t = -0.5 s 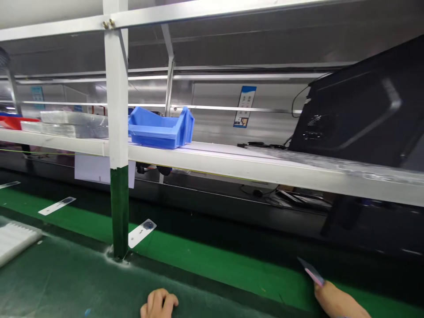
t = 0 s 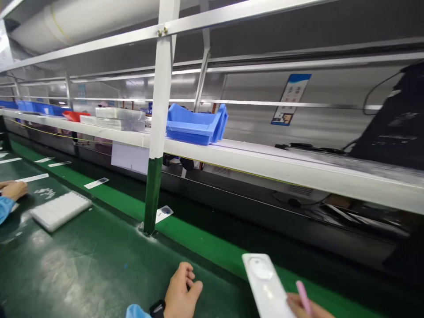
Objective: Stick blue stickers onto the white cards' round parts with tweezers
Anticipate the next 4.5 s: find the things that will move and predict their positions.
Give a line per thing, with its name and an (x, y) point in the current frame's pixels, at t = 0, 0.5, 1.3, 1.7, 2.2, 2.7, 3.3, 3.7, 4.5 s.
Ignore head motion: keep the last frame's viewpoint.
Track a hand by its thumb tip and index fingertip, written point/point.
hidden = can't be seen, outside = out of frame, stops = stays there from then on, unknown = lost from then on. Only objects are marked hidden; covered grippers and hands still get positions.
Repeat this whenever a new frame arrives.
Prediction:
pink tweezers: (304, 299) (294, 316) outside outside outside outside outside outside outside
white card with round part: (267, 287) outside outside outside outside outside stops
left hand: (197, 286)/(195, 274) (207, 316)/(210, 302) outside outside outside outside outside outside outside

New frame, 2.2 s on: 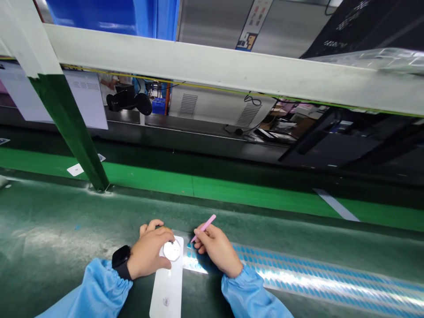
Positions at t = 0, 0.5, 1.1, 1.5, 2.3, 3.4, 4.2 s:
pink tweezers: (203, 228) (196, 231) (194, 231) (193, 232) (193, 237) (177, 266) (175, 266)
small blue sticker: (189, 246) (179, 250) (177, 250) (177, 250) (177, 251) hidden (176, 249)
right hand: (193, 228)/(196, 236) (182, 230)/(185, 239) (182, 232)/(184, 239) (182, 232)/(184, 240) (182, 237)/(182, 245) (183, 265)/(174, 256) (180, 265)/(173, 258)

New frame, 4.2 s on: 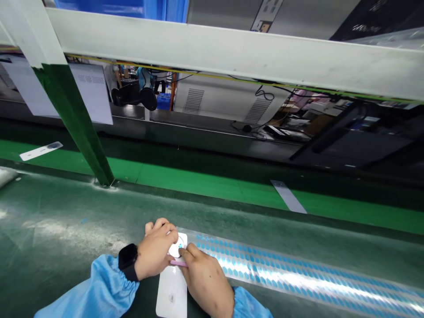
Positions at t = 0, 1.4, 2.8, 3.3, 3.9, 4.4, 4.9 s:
pink tweezers: (179, 262) (181, 260) (187, 246) (193, 179) (245, 177) (220, 174) (196, 240)
white card with round part: (172, 278) (175, 281) (173, 281) (182, 201) (158, 167) stops
white card with round part: (289, 197) (289, 197) (289, 197) (289, 197) (235, 185) (229, 171) (176, 270)
small blue sticker: (181, 246) hidden (182, 248) (182, 182) hidden hidden hidden
left hand: (175, 260)/(175, 247) (179, 263)/(173, 246) (176, 263)/(174, 244) (157, 209)/(153, 205) (163, 214)/(163, 218) (163, 213)/(161, 214) (170, 221)/(165, 210)
right hand: (185, 262)/(177, 255) (185, 264)/(177, 255) (187, 260)/(183, 233) (183, 187)/(179, 182) (231, 175)/(234, 172) (225, 178)/(223, 176) (189, 248)/(185, 243)

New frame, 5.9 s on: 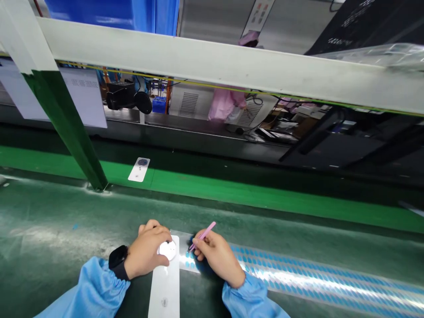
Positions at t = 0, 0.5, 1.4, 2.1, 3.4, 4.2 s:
pink tweezers: (202, 236) (205, 235) (193, 231) (192, 232) (191, 236) (177, 264)
small blue sticker: hidden (188, 255) (176, 252) stops
left hand: (168, 262)/(172, 247) (170, 267)/(174, 249) (172, 266)/(175, 251) (170, 268)/(174, 252) (171, 266)/(176, 256) (170, 265)/(172, 257)
right hand: (191, 238)/(194, 243) (192, 233)/(196, 243) (180, 232)/(183, 240) (180, 233)/(183, 240) (181, 237)/(182, 245) (182, 263)/(175, 264)

